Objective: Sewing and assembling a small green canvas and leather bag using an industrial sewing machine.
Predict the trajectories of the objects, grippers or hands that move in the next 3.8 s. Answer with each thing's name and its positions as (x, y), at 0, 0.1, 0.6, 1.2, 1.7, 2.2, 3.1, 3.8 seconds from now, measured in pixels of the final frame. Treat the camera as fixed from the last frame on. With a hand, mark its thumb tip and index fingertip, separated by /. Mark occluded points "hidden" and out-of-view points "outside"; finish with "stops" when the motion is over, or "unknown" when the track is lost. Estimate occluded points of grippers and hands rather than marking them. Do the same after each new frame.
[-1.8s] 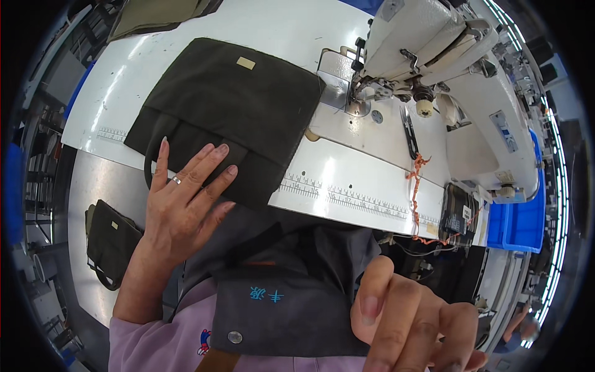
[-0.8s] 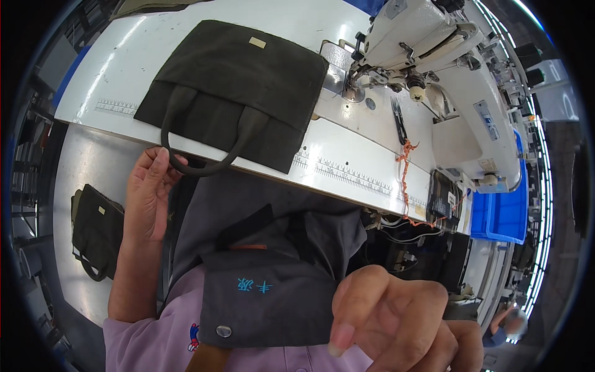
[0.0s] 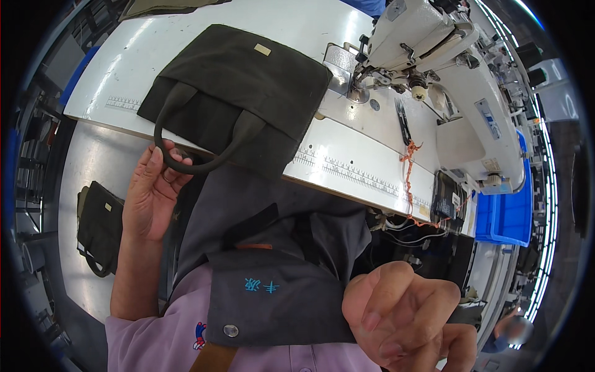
dark green canvas bag panel with handle: (237, 98) (231, 98) (138, 134) (103, 197) (97, 195) (90, 182) (115, 244) (115, 244)
left hand: (150, 150)/(168, 142) (140, 152)/(159, 141) (50, 183)/(64, 161) (54, 214)/(62, 201) (59, 198)/(69, 186) (71, 216)/(75, 235) (105, 264)/(102, 270) (58, 196)/(56, 194)
right hand: outside outside outside (404, 186)/(323, 144) (304, 220)/(308, 212) (294, 165)/(282, 201) (265, 191)/(263, 214) unknown

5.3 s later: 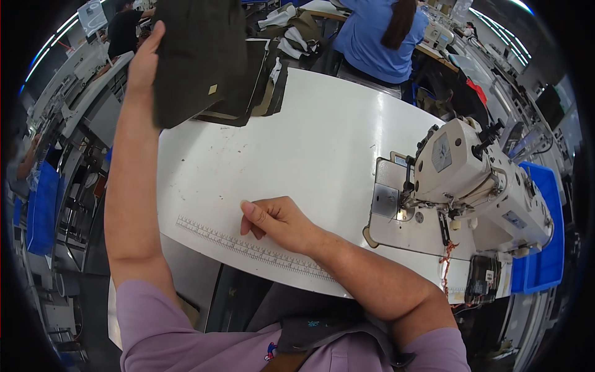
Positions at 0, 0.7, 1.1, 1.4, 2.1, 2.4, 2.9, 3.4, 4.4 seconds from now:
dark green canvas bag panel with handle: (200, 56) (317, 237) (320, 243) (334, 243) (329, 245) (329, 245) (331, 242) (331, 242) (341, 223)
black thread snips with orange cord: (443, 227) (443, 227) (443, 227) (443, 227) (441, 214) (418, 235) (409, 231) (407, 230) (398, 232)
left hand: (165, 22)/(194, 16) (259, 186)/(260, 173) (258, 178)/(257, 166) (340, 211)/(341, 200) (375, 232)/(368, 229) (375, 229)/(369, 227) (380, 223)/(373, 222) (381, 223)/(376, 219) (382, 218)/(390, 201)
right hand: (242, 203)/(246, 235) (375, 221)/(375, 228) (384, 228)/(391, 235) (391, 219)/(395, 212) (440, 218)/(443, 214) (422, 233)/(420, 224) (403, 234)/(401, 226) (402, 233)/(400, 228) (397, 235)/(398, 210)

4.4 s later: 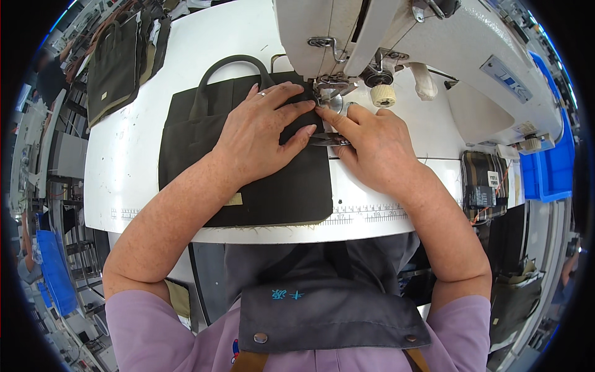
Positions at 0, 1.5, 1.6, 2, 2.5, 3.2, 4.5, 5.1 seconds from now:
dark green canvas bag panel with handle: (246, 151) (245, 139) (245, 141) (246, 144) (246, 146) (246, 147) (247, 135) (250, 139)
black thread snips with orange cord: (331, 139) hidden hidden hidden (346, 124) hidden (344, 135) (351, 118)
left hand: (304, 128)/(308, 102) (304, 119)/(305, 94) (305, 121)/(305, 96) (303, 126)/(308, 99) (305, 130)/(309, 100) (305, 132)/(309, 103) (307, 120)/(303, 93) outside
right hand: (337, 144)/(325, 111) (378, 61)/(363, 74) (377, 61)/(362, 73) (374, 63)/(360, 79) (335, 120)/(330, 106) (352, 104)/(342, 103) (339, 132)/(334, 112) (348, 120)/(347, 112)

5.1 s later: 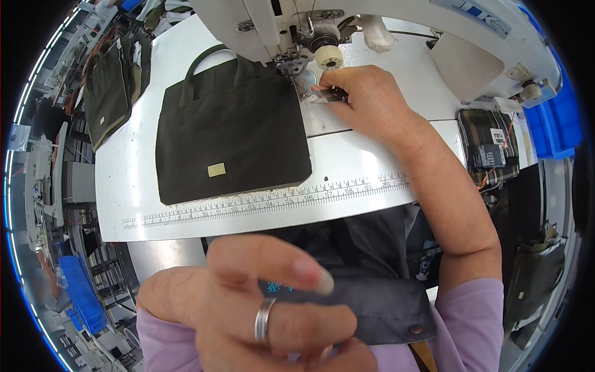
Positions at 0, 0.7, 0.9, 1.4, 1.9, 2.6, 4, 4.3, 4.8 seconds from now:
black thread snips with orange cord: (332, 95) (338, 95) (339, 100) (340, 104) (339, 105) (339, 96) (312, 104) stops
left hand: outside (352, 352)/(364, 347) (329, 326)/(332, 293) (291, 151)/(294, 122) (279, 135)/(289, 95) (282, 180)/(292, 131) (246, 150)/(280, 105) (251, 159)/(281, 107) (269, 168)/(298, 119)
right hand: (331, 98)/(329, 90) (332, 99)/(328, 89) (332, 102)/(321, 88) (337, 105)/(300, 72) (343, 104)/(312, 81) (329, 105)/(329, 86) (325, 105)/(323, 101) (329, 105)/(324, 100) (315, 107)/(323, 98)

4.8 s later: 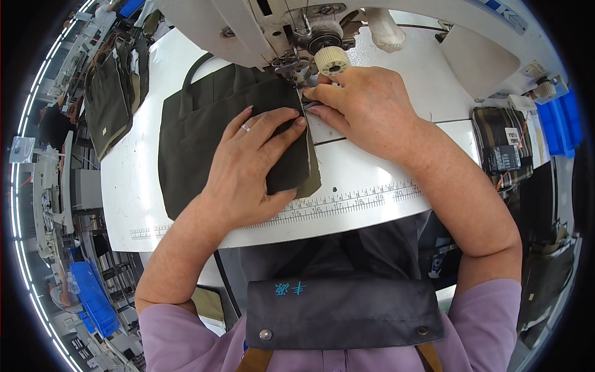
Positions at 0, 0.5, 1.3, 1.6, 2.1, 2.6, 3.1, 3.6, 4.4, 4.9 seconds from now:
dark green canvas bag panel with handle: (237, 137) (236, 137) (232, 122) (228, 113) (228, 111) (228, 110) (223, 110) (223, 111) (226, 105) (215, 85)
black thread snips with orange cord: (318, 103) (327, 99) (327, 114) (332, 119) (345, 155) (341, 137) (332, 128) (338, 132) (332, 131) (331, 111)
left hand: (271, 179)/(300, 124) (274, 175)/(301, 122) (281, 155)/(300, 100) (276, 146)/(297, 94) (292, 156)/(291, 150) (295, 156)/(296, 149) (290, 138)/(287, 130) (276, 142)/(289, 128) (269, 146)/(298, 131) (257, 102)/(292, 89)
right hand: (318, 109)/(326, 100) (328, 105)/(329, 92) (336, 116)/(311, 93) (339, 119)/(319, 104) (341, 155)/(322, 146) (343, 143)/(324, 129) (318, 133)/(307, 125) (320, 131)/(308, 123) (335, 139)/(316, 124) (335, 118)/(312, 91)

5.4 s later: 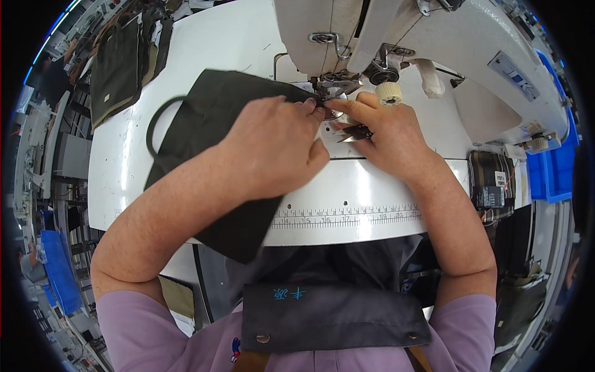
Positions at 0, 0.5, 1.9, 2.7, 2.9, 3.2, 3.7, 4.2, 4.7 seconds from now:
dark green canvas bag panel with handle: (228, 158) (241, 177) (255, 180) (266, 193) (263, 189) (263, 188) (262, 193) (256, 191) (254, 181)
black thread snips with orange cord: (356, 133) (349, 132) (380, 94) (402, 102) stops
left hand: (297, 136)/(309, 110) (308, 145)/(316, 117) (326, 180)/(316, 118) (289, 242)/(306, 221) (302, 253)/(321, 230) (305, 258)/(325, 234) (298, 249)/(319, 232) (281, 252)/(303, 228) (319, 212)/(330, 173)
right hand: (349, 137)/(333, 109) (351, 135)/(328, 106) (367, 97)/(378, 81) (316, 252)/(321, 264) (315, 251)/(323, 266) (315, 258)/(329, 269) (342, 246)/(341, 238) (335, 253)/(343, 256) (342, 251)/(342, 250)

